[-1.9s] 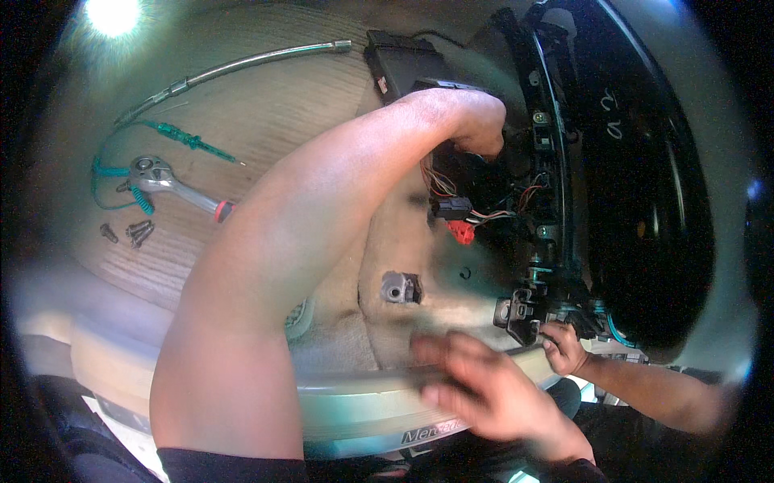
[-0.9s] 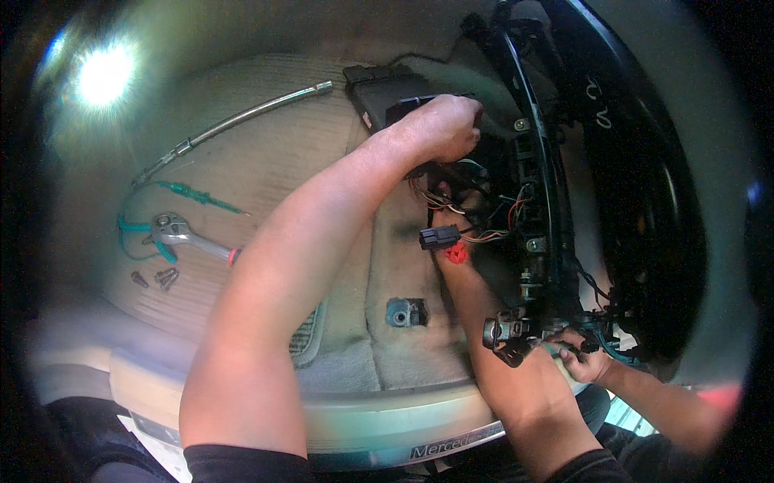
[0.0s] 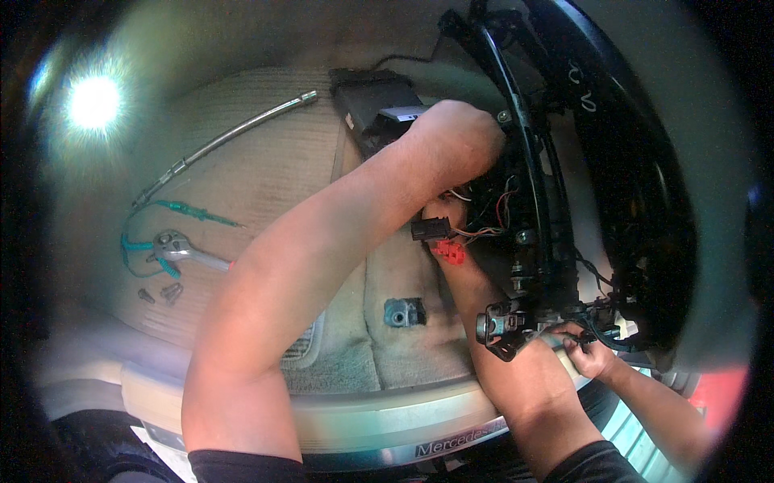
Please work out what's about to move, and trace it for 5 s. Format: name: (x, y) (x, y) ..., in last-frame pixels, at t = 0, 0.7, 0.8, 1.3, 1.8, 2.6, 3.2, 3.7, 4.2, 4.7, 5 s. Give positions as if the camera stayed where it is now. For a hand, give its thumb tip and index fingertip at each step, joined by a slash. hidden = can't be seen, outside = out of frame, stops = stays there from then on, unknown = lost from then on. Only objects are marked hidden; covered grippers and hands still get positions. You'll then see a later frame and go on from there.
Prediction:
black plastic control module: (375, 106) hidden hidden hidden hidden hidden (356, 86) (366, 87) (380, 154) (370, 89) (365, 91)
wiring harness with black plugs: (466, 193) (438, 175) (436, 181) (431, 175) (426, 177) (424, 162) (423, 163) (436, 171) stops
left hand: (465, 143)/(462, 144) (440, 120)/(443, 118) (446, 129)/(445, 130) (413, 136)/(423, 130) (426, 141)/(427, 132) (429, 120)/(426, 130) (427, 121)/(425, 132) (432, 140)/(428, 136) (420, 121)/(415, 115) (419, 141)/(422, 137) (422, 139)/(419, 135)

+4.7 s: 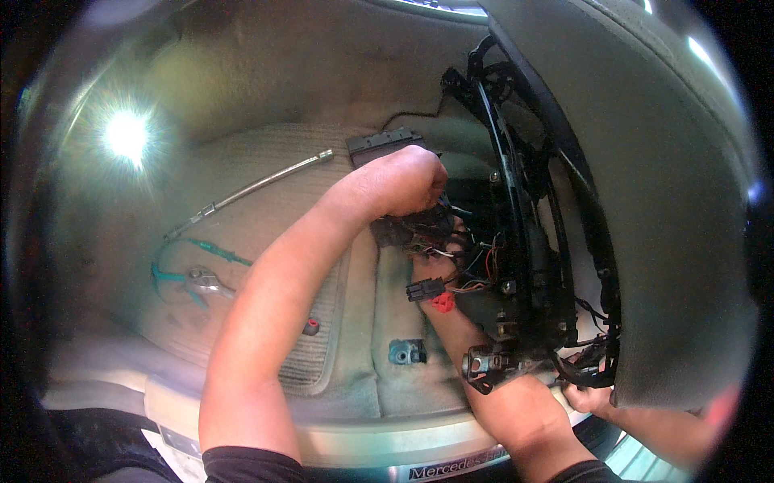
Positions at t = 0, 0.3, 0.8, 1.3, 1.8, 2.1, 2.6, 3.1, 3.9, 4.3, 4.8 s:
black plastic control module: (385, 147) (380, 149) (379, 152) (371, 152) (375, 152) (373, 151) (366, 148) (376, 144) (376, 145) (389, 146) (392, 146)
left hand: (427, 198)/(429, 194) (429, 196)/(427, 193) (428, 196)/(430, 192) (422, 195)/(425, 192) (427, 200)/(430, 192) (425, 202)/(423, 196) (421, 187)/(423, 181) (411, 186)/(419, 183) (419, 189)/(423, 180) (443, 175)/(442, 167) (414, 195)/(422, 190)
right hand: (408, 238)/(432, 216) (409, 236)/(434, 215) (413, 235)/(430, 217) (411, 236)/(434, 220) (425, 232)/(429, 228) (426, 220)/(426, 225) (418, 234)/(422, 230) (416, 240)/(421, 233) (408, 242)/(420, 238) (424, 236)/(434, 216) (416, 239)/(421, 223)

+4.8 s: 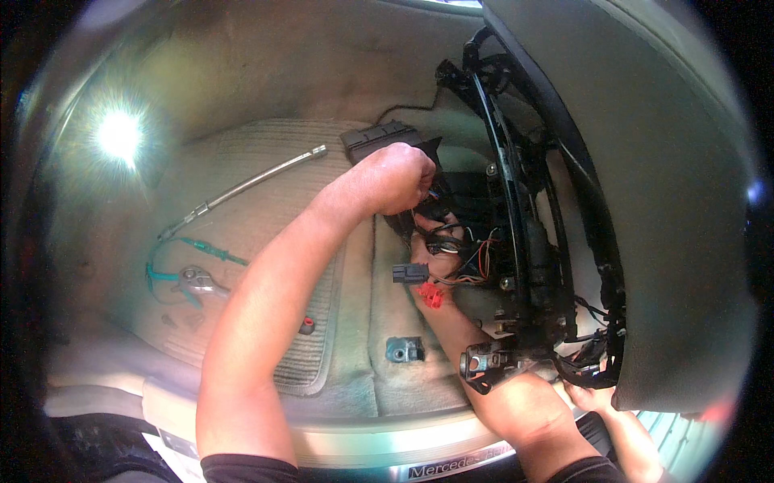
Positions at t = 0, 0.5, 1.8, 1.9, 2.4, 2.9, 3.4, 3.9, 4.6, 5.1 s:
black plastic control module: (387, 141) (386, 143) (379, 144) (393, 140) (417, 140) (416, 138) (413, 137) (421, 133) (420, 140) (421, 140)
left hand: (410, 190)/(418, 185) (411, 193)/(421, 188) (411, 198)/(418, 192) (418, 191)/(423, 184) (419, 193)/(425, 181) (420, 185)/(426, 175) (423, 183)/(428, 172) (436, 176)/(436, 177) (427, 188)/(431, 193) (430, 214)/(431, 201)
right hand: (412, 235)/(417, 219) (409, 233)/(413, 217) (403, 234)/(415, 217) (410, 232)/(424, 212) (427, 238)/(428, 221) (427, 234)/(428, 220) (423, 235)/(427, 221) (429, 233)/(433, 219) (423, 232)/(426, 218) (421, 230)/(426, 218)

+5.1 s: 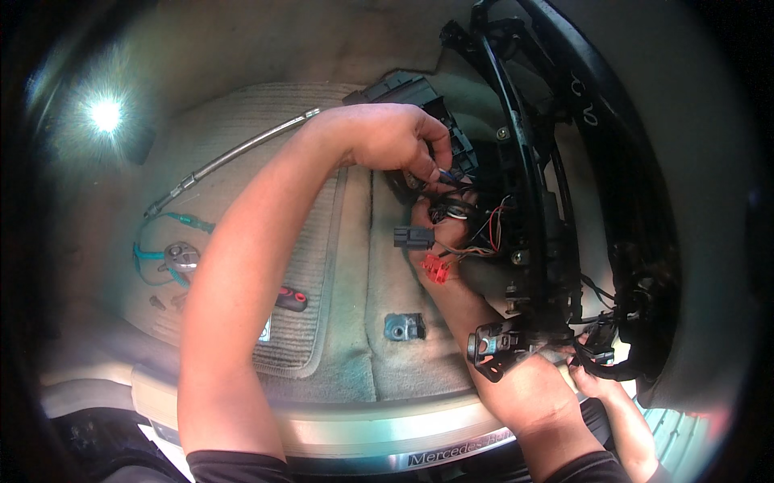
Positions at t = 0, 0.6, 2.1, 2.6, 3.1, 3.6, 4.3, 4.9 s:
black plastic control module: (423, 104) (426, 110) (424, 110) (408, 103) (418, 96) (395, 97) (398, 99) (402, 108)
left hand: (434, 181)/(433, 167) (405, 189)/(419, 171) (410, 190)/(427, 169) (447, 171)/(449, 157) (430, 146)/(437, 130) (438, 150)/(449, 134) (435, 149)/(451, 139) (434, 162)/(443, 149)
right hand: (422, 199)/(427, 186) (422, 202)/(439, 170) (428, 202)/(450, 164) (416, 199)/(445, 162) (420, 202)/(427, 185) (420, 202)/(438, 181) (432, 208)/(445, 191) (421, 208)/(441, 191)

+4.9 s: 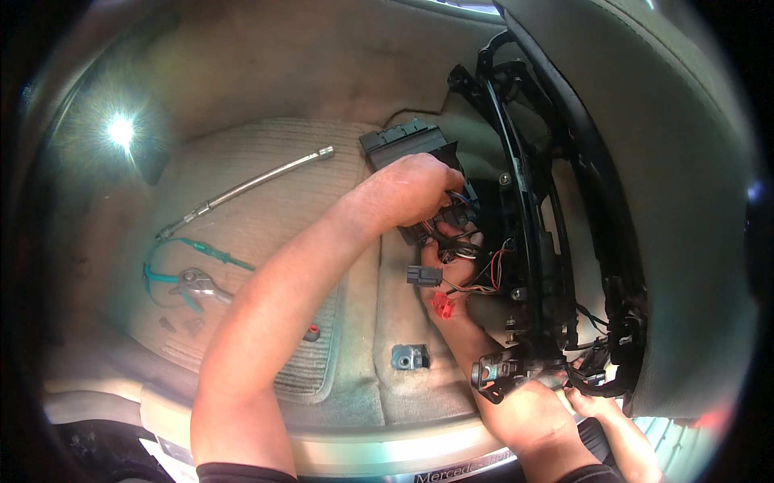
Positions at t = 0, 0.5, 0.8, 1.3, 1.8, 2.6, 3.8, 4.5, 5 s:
black plastic control module: (414, 150) (418, 151) (420, 153) (414, 151) (401, 155) (415, 197) (395, 160) stops
wiring harness with black plugs: (457, 220) (456, 219) (461, 220) (456, 221) (453, 227) (448, 239) (460, 242) (469, 255) (480, 253)
left hand: (443, 202)/(451, 190) (439, 201)/(445, 190) (442, 203)/(450, 192) (444, 194)/(446, 188) (439, 201)/(441, 197) (429, 160)/(452, 144) (460, 191)/(481, 167) (464, 244)/(473, 224) (472, 253)/(471, 242)
right hand: (428, 245)/(447, 229) (428, 240)/(439, 227) (428, 238)/(440, 226) (426, 239)/(438, 226) (419, 239)/(433, 227) (417, 243)/(433, 227) (436, 257)/(446, 241) (436, 260)/(447, 243) (431, 246)/(448, 227)

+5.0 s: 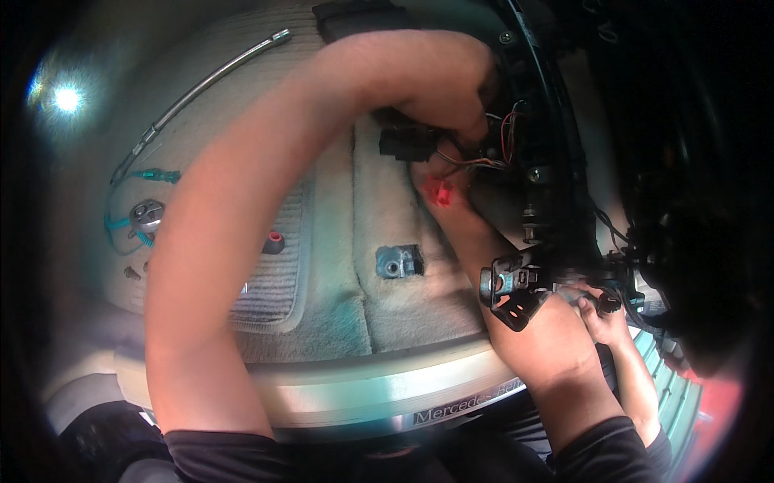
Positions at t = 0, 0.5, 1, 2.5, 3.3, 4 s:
wiring harness with black plugs: (474, 133) (454, 120) (453, 112) (433, 68) (432, 75) (474, 125)
left hand: (465, 128)/(462, 117) (455, 104)/(474, 109) (431, 104)/(458, 93) (440, 40)/(443, 49) (422, 39)/(436, 38) (450, 107)/(455, 103)
right hand: (413, 128)/(432, 106) (408, 119)/(432, 96) (407, 124)/(430, 102) (405, 120)/(430, 92) (449, 96)/(466, 76) (446, 105)/(496, 90)

